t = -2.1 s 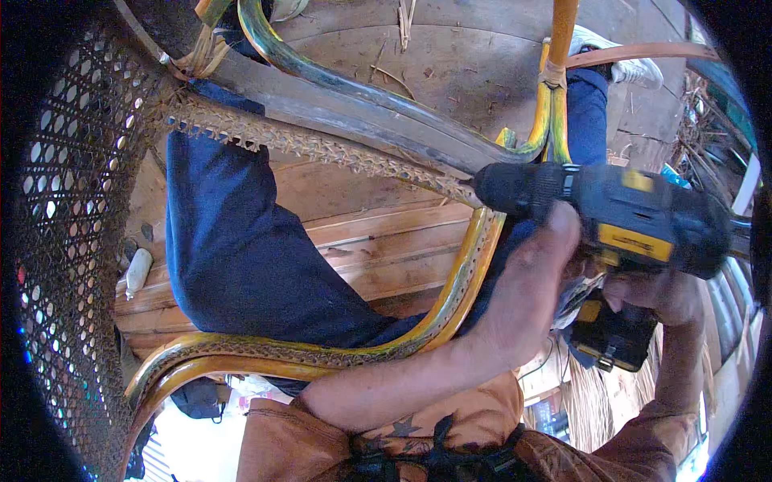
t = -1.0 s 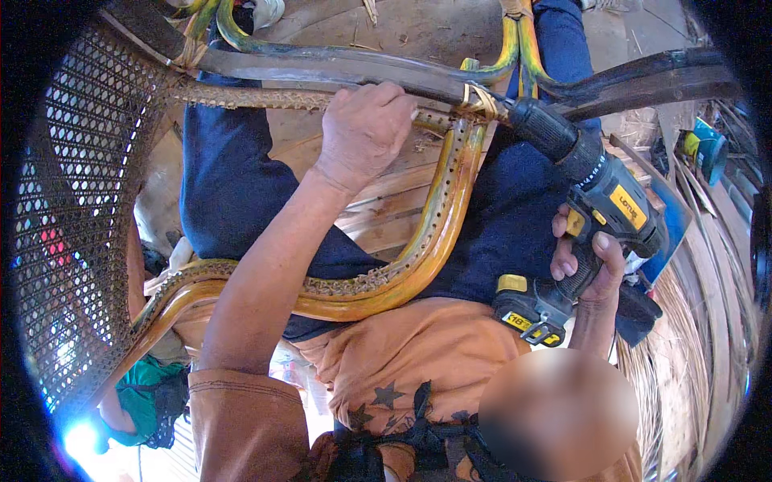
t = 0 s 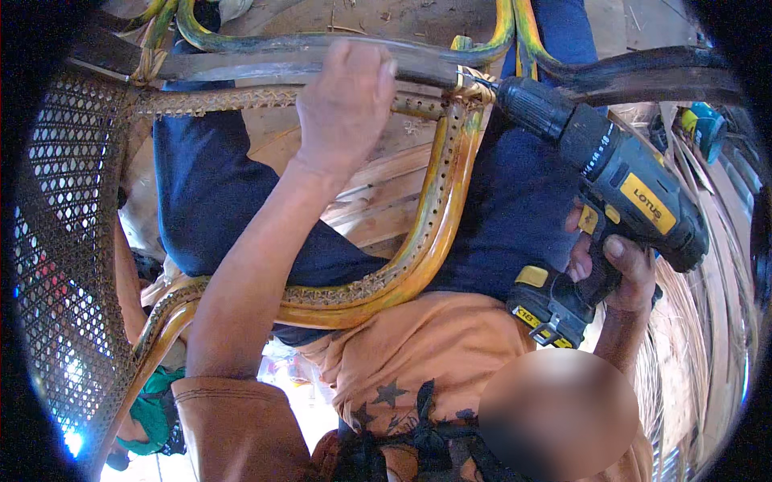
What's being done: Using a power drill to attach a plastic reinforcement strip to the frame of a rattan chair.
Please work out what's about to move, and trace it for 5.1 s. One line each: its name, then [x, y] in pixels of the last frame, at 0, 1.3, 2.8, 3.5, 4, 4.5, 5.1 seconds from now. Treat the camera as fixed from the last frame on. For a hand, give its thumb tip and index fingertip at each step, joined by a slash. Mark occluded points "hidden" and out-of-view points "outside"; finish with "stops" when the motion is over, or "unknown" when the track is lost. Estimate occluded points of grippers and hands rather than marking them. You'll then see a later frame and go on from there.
black and yellow cordless drill: [627, 190] [623, 189] [606, 167] [598, 119] [575, 90] [534, 56] [546, 57]
left hand: [391, 80]/[386, 74] [402, 78]/[396, 69] [521, 169]/[532, 170] [467, 90]/[535, 90] [446, 79]/[511, 80] [413, 69]/[483, 48] [420, 74]/[483, 53]
right hand: [613, 243]/[587, 197] [596, 241]/[594, 200] [589, 242]/[578, 171] [590, 207]/[587, 140] [581, 181]/[565, 109] [569, 151]/[547, 102] [567, 150]/[545, 99]

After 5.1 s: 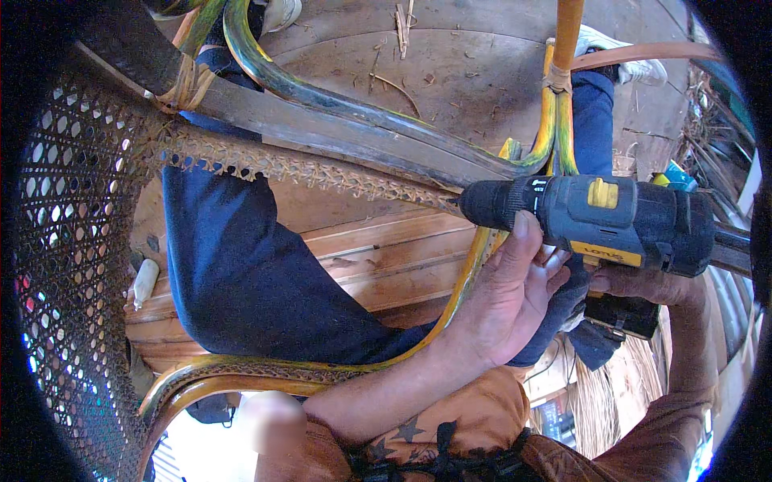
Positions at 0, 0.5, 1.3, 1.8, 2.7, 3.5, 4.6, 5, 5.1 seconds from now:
black and yellow cordless drill: [601, 227] [624, 245] [605, 228] [604, 229] [586, 229] [607, 235] [594, 220] [582, 217] [576, 215]
left hand: [512, 223]/[556, 205] [538, 236]/[578, 237] [500, 224]/[549, 200] [515, 215]/[555, 211] [492, 216]/[529, 211] [510, 222]/[562, 204] [485, 215]/[532, 189] [484, 214]/[529, 183] [480, 216]/[525, 185]
right hand: [591, 296]/[579, 239] [603, 310]/[594, 250] [589, 298]/[579, 236] [592, 298]/[580, 237] [576, 291]/[568, 241] [592, 299]/[582, 237] [583, 288]/[571, 221] stops

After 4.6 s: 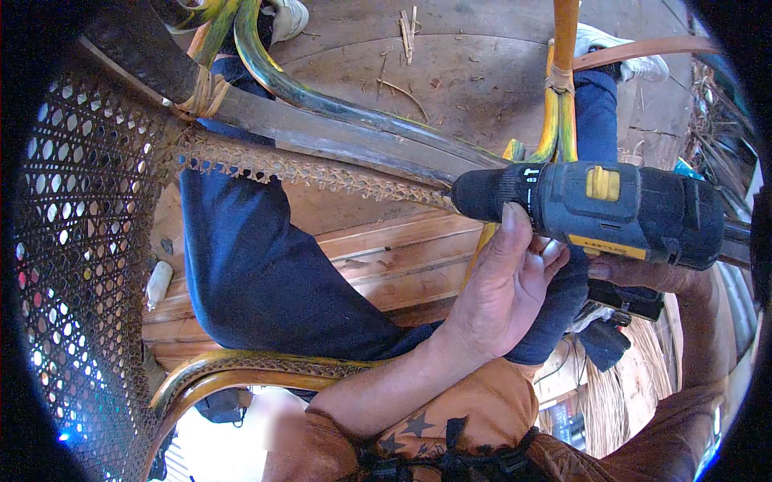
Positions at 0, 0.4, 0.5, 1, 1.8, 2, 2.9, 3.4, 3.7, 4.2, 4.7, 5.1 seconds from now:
black and yellow cordless drill: [601, 217] [589, 214] [584, 212] [608, 214] [632, 242] [614, 229] [601, 212] [603, 212] [582, 211] [598, 226] [611, 226] [602, 217]
left hand: [496, 212]/[541, 188] [494, 211]/[538, 182] [490, 213]/[534, 184] [492, 210]/[542, 184] [530, 227]/[583, 211] [507, 216]/[556, 197] [488, 208]/[538, 180] [483, 208]/[534, 179] [469, 207]/[520, 181] [502, 211]/[536, 220] [488, 224]/[542, 209] [483, 210]/[535, 184]
right hand: [591, 284]/[579, 218] [589, 283]/[577, 217] [587, 283]/[576, 220] [595, 284]/[585, 222] [605, 298]/[594, 238] [598, 295]/[586, 233] [589, 282]/[578, 216] [595, 284]/[585, 218] [581, 273]/[570, 215] [587, 291]/[577, 233] [594, 291]/[580, 231] [588, 285]/[572, 229]

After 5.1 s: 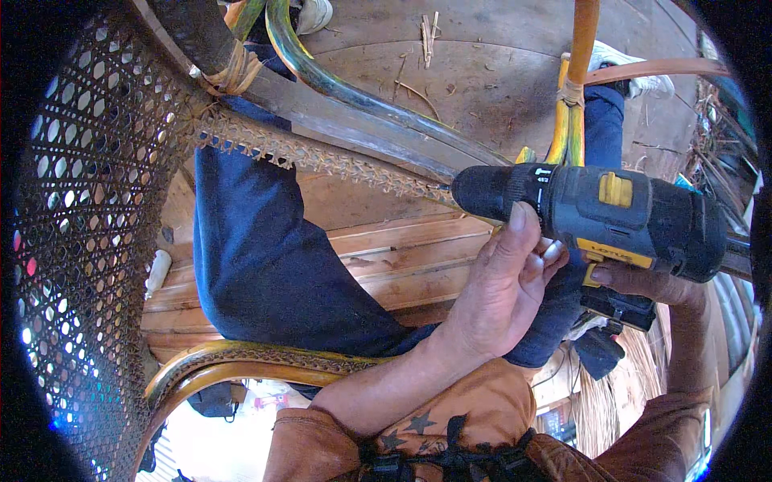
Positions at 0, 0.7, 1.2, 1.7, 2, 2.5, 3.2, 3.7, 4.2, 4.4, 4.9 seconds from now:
black and yellow cordless drill: [608, 223] [594, 206] [595, 205] [622, 280] [541, 347] [378, 410] [365, 409] [408, 478] outside [370, 478] [394, 461]
left hand: [500, 211]/[547, 190] [491, 200]/[538, 174] [491, 198]/[542, 180] [570, 255]/[609, 248] [467, 311]/[556, 278] [327, 356]/[406, 357] [288, 333]/[395, 369] outside/[445, 466] outside [378, 475]/outside [378, 467]/[424, 456]
right hand: [593, 286]/[579, 234] [592, 270]/[586, 210] [585, 269]/[575, 212] [594, 334]/[589, 281] [514, 388]/[536, 309] [478, 230]/[493, 203] [468, 188]/[469, 184] [599, 321]/[600, 314] [543, 333]/[544, 331] [555, 333]/[558, 330] [541, 326]/[551, 319]

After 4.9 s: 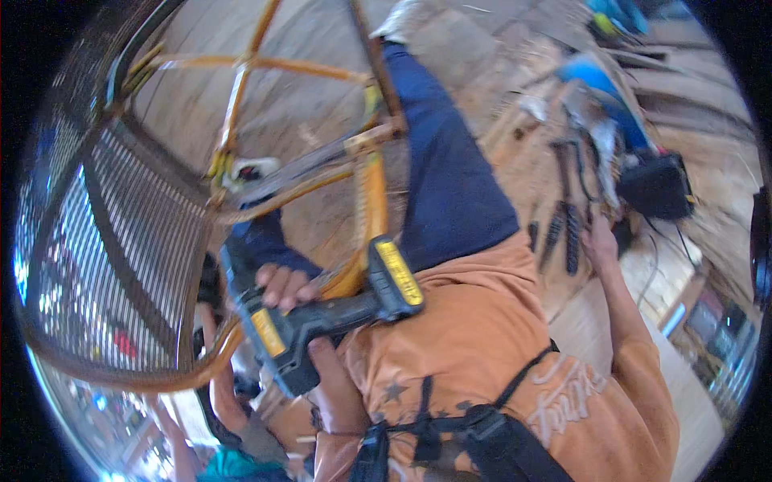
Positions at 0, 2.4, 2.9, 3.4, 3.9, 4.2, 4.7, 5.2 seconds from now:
black and yellow cordless drill: [280, 325] [271, 308] stops
long-nose pliers: [595, 217] [342, 163] [315, 122] [347, 163] [334, 166] [330, 168] [328, 161] [321, 163]
left hand: [244, 298]/[261, 281] [243, 285]/[264, 272] [246, 281]/[265, 269] [245, 279]/[265, 266] stops
right hand: [586, 231]/[591, 216] [359, 159]/[361, 150] [342, 114]/[348, 106] [368, 159]/[368, 145] [353, 161]/[352, 147] [349, 155]/[354, 151] [348, 152]/[354, 148] [347, 150]/[346, 147]

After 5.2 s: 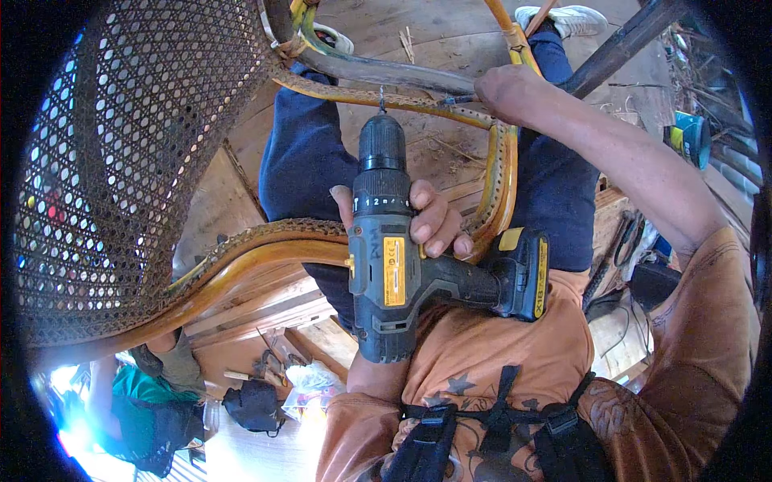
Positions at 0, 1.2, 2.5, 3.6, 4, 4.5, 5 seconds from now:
black and yellow cordless drill: [391, 263] [393, 260] [394, 254] [541, 199] [636, 180] [644, 155] [622, 131]
long-nose pliers: [470, 99] [470, 105] [471, 95] [639, 291] hidden hidden hidden
left hand: [333, 191]/[422, 199] [344, 195]/[422, 198] [349, 191]/[426, 191] [475, 105]/[551, 134] [606, 131]/[605, 152] [443, 209]/[426, 188] [434, 132]/[436, 122]
right hand: [498, 104]/[492, 99] [484, 108]/[489, 89] [492, 93]/[491, 91] [559, 272]/[590, 208] [589, 216]/[598, 183] [622, 188]/[609, 166] [615, 165]/[598, 147]

